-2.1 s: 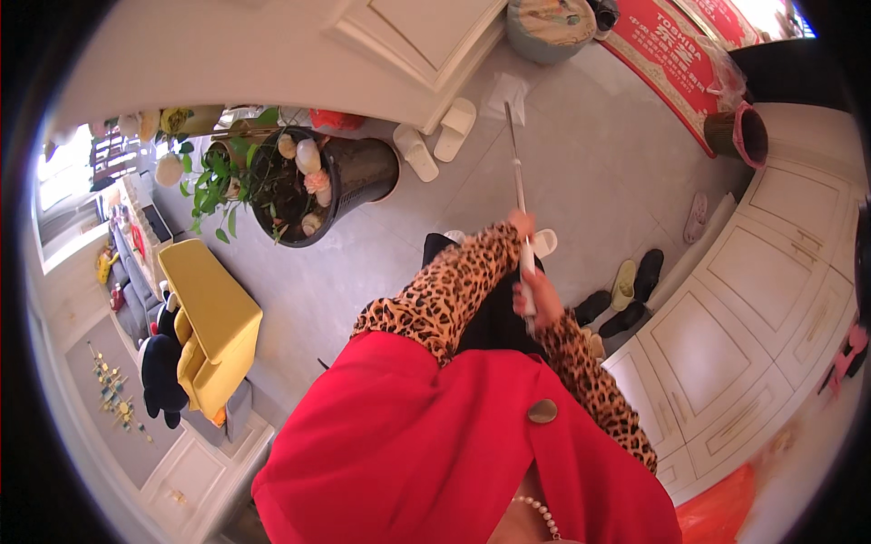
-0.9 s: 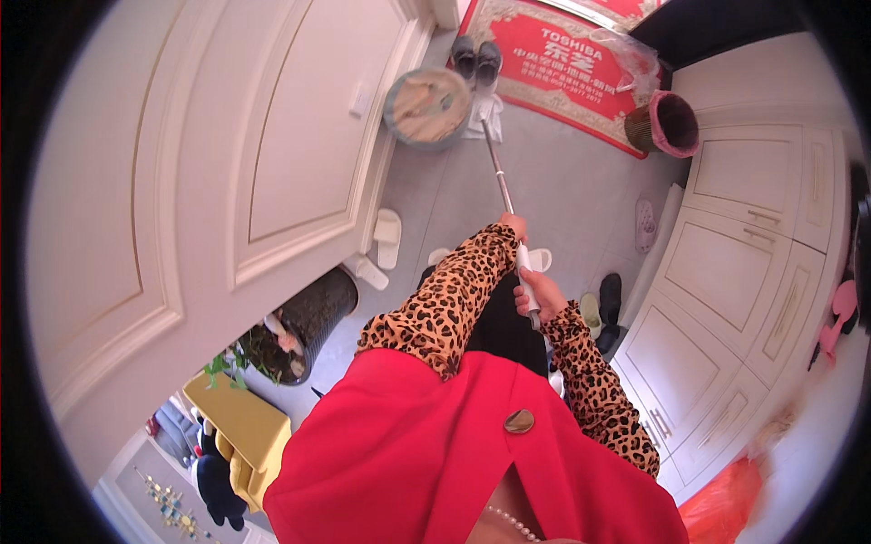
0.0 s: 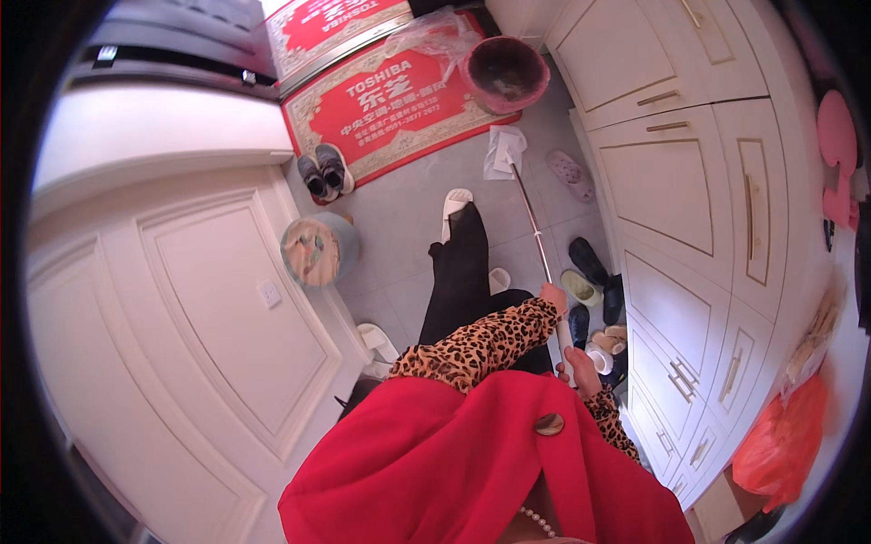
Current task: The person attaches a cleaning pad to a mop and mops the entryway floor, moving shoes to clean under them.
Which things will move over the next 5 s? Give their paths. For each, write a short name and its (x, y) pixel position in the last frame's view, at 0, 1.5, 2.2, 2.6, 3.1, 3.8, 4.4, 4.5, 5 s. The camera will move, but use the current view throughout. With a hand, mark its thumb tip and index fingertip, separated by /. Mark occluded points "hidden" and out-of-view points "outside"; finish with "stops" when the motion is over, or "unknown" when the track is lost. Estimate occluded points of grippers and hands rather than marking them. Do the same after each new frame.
flat mop with metal pole: (539, 242) (528, 165) (522, 196) (490, 210) (483, 227) (490, 249) (497, 252) (500, 259) (507, 282)
white cleaning pad: (504, 152) (571, 82) (568, 119) (566, 139) (553, 157) (564, 196) (574, 218) (576, 225) (584, 257)
pale pink clog: (570, 175) (570, 175) (570, 175) (570, 175) (570, 175) (569, 214) (575, 233) (575, 237) (580, 268)
black clog: (588, 260) (588, 260) (588, 260) (588, 260) (588, 260) (588, 260) (578, 261) (578, 264) (577, 290)
left hand: (559, 292)/(559, 297) (514, 195)/(508, 190) (506, 211)/(501, 203) (471, 242)/(463, 238) (463, 268)/(454, 264) (482, 262)/(476, 259) (477, 260)/(473, 252) (480, 266)/(477, 259) (486, 288)/(485, 281)
right hand: (568, 352)/(564, 357) (506, 237)/(490, 235) (487, 259)/(474, 255) (453, 287)/(441, 287) (444, 311)/(435, 311) (438, 335)/(444, 334) (428, 329)/(419, 328) (428, 331)/(419, 330) (427, 338)/(418, 334)

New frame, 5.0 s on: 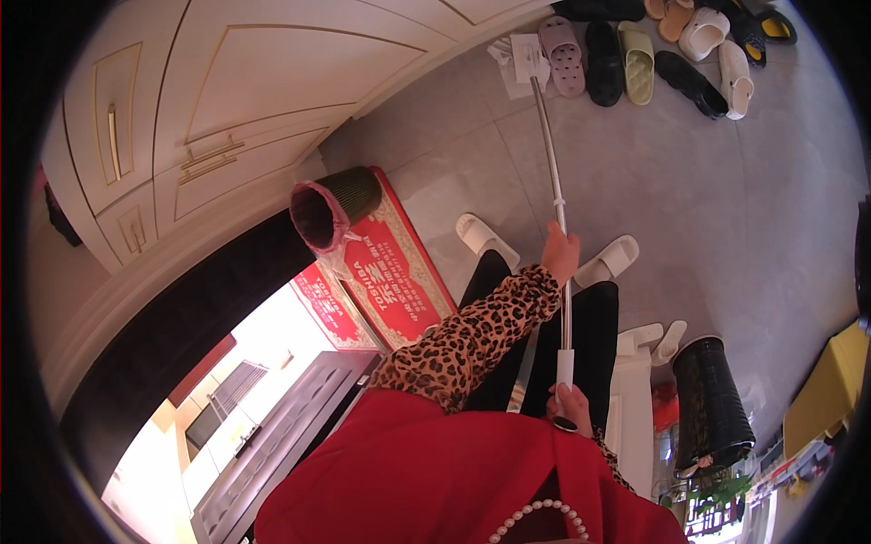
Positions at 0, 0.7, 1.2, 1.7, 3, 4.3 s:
flat mop with metal pole: (559, 209) (559, 217) (572, 236) (632, 258) (639, 231) (581, 235)
white cleaning pad: (519, 64) (552, 69) (577, 91) (660, 141) (665, 139) (494, 60)
pale pink clog: (562, 56) (585, 53) stops
black clog: (603, 63) (624, 66) stops
left hand: (573, 236)/(561, 235) (566, 242)/(554, 237) (565, 247)/(556, 251) (614, 250)/(603, 252) (608, 220)/(605, 223) (502, 76)/(495, 73)
right hand: (565, 387)/(556, 393) (540, 390)/(532, 396) (579, 411)/(574, 413) (657, 380)/(639, 383) (667, 373)/(666, 340) (672, 341)/(674, 337)

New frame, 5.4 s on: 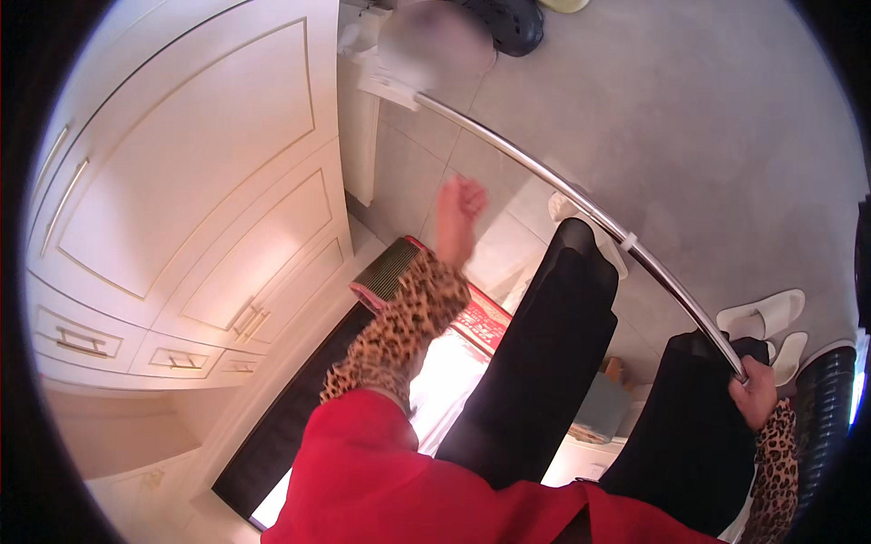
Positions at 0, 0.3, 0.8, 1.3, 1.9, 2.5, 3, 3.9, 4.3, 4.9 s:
flat mop with metal pole: (599, 218) (552, 191) (458, 182) (441, 224) (438, 233) (449, 170) (442, 197) (460, 230) (444, 154) (427, 201)
white cleaning pad: (374, 68) (364, 43) (330, 34) (336, 8) (342, 58) outside (325, 5) (343, 63) (324, 30) (349, 131)
left hand: (449, 183)/(467, 179) (530, 194)/(554, 190) (424, 126)/(435, 139) (420, 154)/(430, 164) (413, 169)/(420, 184) (424, 101)/(421, 112) (421, 150)/(428, 162) (434, 177)/(431, 192) (417, 106)/(415, 123) (407, 170)/(410, 182)
right hand: (739, 382)/(747, 378) (659, 342)/(672, 333) (551, 333)/(545, 336) (515, 413)/(512, 406) (512, 407)/(506, 409) (521, 367)/(514, 368) (545, 398)/(549, 388) (563, 392)/(558, 398) (540, 284)/(536, 297) (485, 263)/(495, 283)

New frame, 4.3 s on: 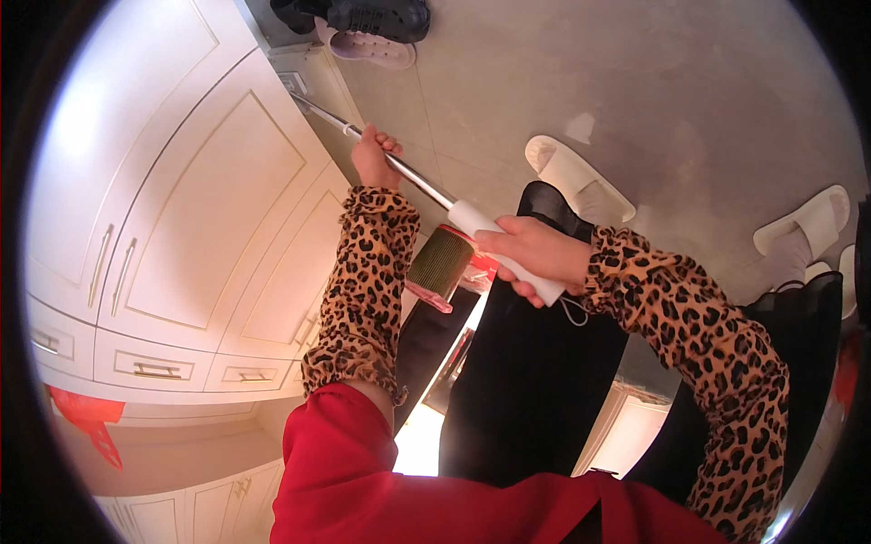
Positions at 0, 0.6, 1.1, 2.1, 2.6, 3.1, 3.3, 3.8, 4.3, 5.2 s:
flat mop with metal pole: (388, 156) (411, 199) (426, 216) (389, 154) (420, 235) (378, 204) (348, 186) (400, 247) (392, 256) (451, 157)
white cleaning pad: (293, 86) (349, 159) (373, 193) (293, 139) (319, 151) (295, 166) (274, 140) (341, 200) (353, 219) (323, 127)
left hand: (371, 124)/(373, 138) (400, 177)/(403, 186) (424, 197)/(430, 204) (415, 131)/(422, 136) (446, 207)/(456, 213) (418, 170)/(432, 172) (389, 149)/(401, 148) (426, 207)/(435, 209) (426, 216)/(435, 216) (533, 112)/(530, 114)
right hand: (483, 239)/(494, 253) (453, 236)/(472, 252) (476, 249)/(497, 265) (524, 243)/(532, 258) (477, 292)/(503, 300) (460, 372)/(473, 388) (466, 383)/(440, 401) (441, 332)/(434, 364) (402, 348)/(408, 369) (643, 523)/(590, 520)

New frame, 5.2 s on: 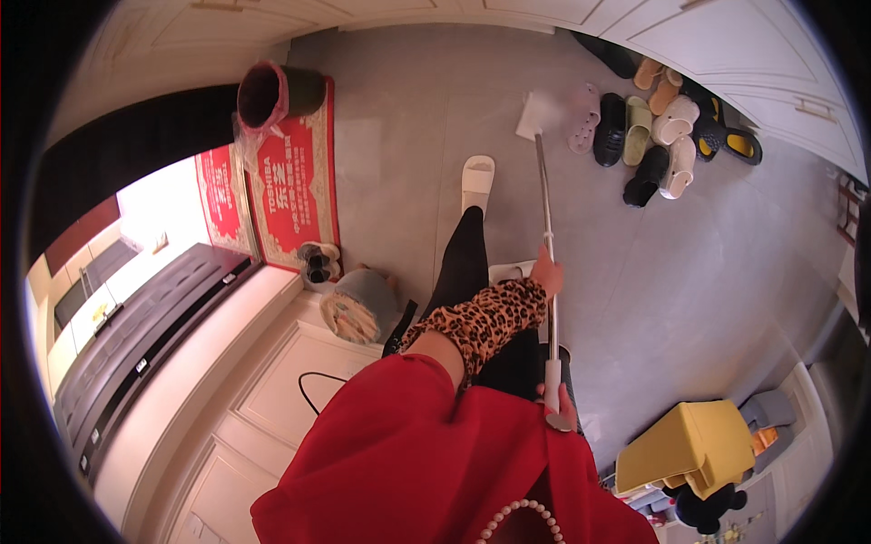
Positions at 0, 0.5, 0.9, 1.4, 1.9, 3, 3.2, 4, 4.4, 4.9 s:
flat mop with metal pole: (550, 245) (406, 198) (425, 174) (563, 209) (559, 224) (591, 215) (601, 230) (584, 199) stops
white cleaning pad: (543, 109) (369, 107) (382, 94) (510, 81) (492, 107) (478, 100) (493, 115) stops
pale pink clog: (584, 117) (584, 117) (584, 117) (584, 117) (584, 117) (584, 117) (584, 117) (537, 97) (455, 60) (455, 60)
left hand: (556, 265)/(544, 253) (419, 195)/(419, 202) (435, 172)/(440, 182) (564, 224)/(552, 216) (566, 238)/(550, 233) (609, 217)/(614, 225) (637, 242)/(639, 249) (640, 227)/(646, 234) (639, 229)/(641, 237) (636, 234)/(639, 240)
right hand: (564, 388)/(544, 392) (469, 268)/(454, 288) (500, 253)/(483, 273) (623, 354)/(609, 366) (653, 339)/(638, 358) (688, 287)/(676, 313) (678, 234)/(673, 241) (550, 96)/(553, 99) (601, 109)/(603, 112) (639, 163)/(645, 167)

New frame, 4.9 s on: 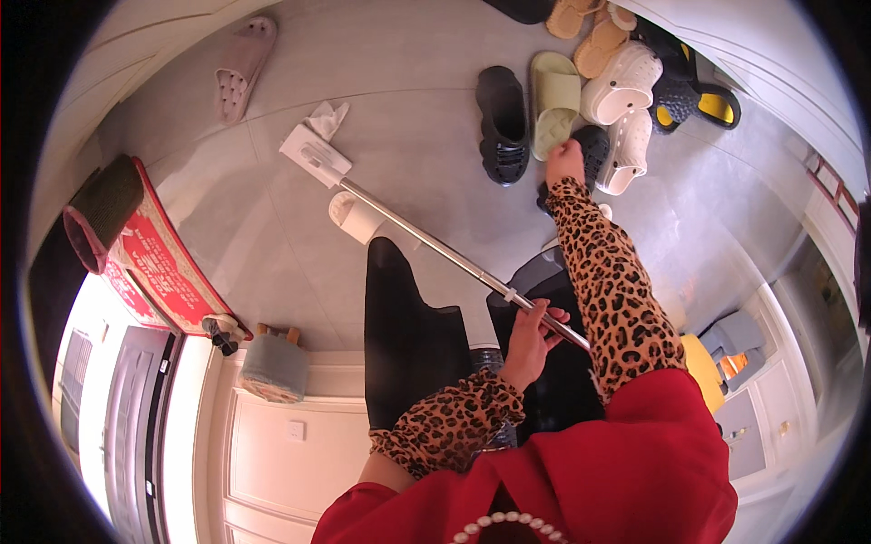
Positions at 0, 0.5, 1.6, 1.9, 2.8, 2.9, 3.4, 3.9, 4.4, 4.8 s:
flat mop with metal pole: (463, 264) (461, 258) (463, 250) (440, 240) (451, 244) (453, 247) (454, 246) (436, 231) (421, 228) (412, 227)
black clog: (582, 160) (580, 167) (420, 111) (347, 23) (355, 9) (355, 9) (355, 9) (355, 9) (382, 28) (385, 15)
black clog: (502, 124) (502, 124) (502, 124) (502, 124) (499, 109) (495, 104) (294, 152) (265, 76) (302, 64) (290, 42)
left hand: (543, 306)/(548, 308) (542, 304)/(549, 306) (555, 301)/(560, 304) (537, 294)/(554, 297) (540, 292)/(549, 295) (537, 294)/(546, 296) (541, 291)/(548, 293) (536, 284)/(548, 292) (512, 283)/(531, 285) (511, 278)/(530, 279)
right hand: (559, 147)/(568, 146) (583, 174)/(585, 189) (455, 110)/(457, 115) (357, 12)/(372, 27) (506, 105)/(522, 111) (503, 90)/(526, 93) (351, 180)/(343, 173) (329, 92)/(324, 88) (371, 75)/(401, 57) (358, 46)/(380, 45)

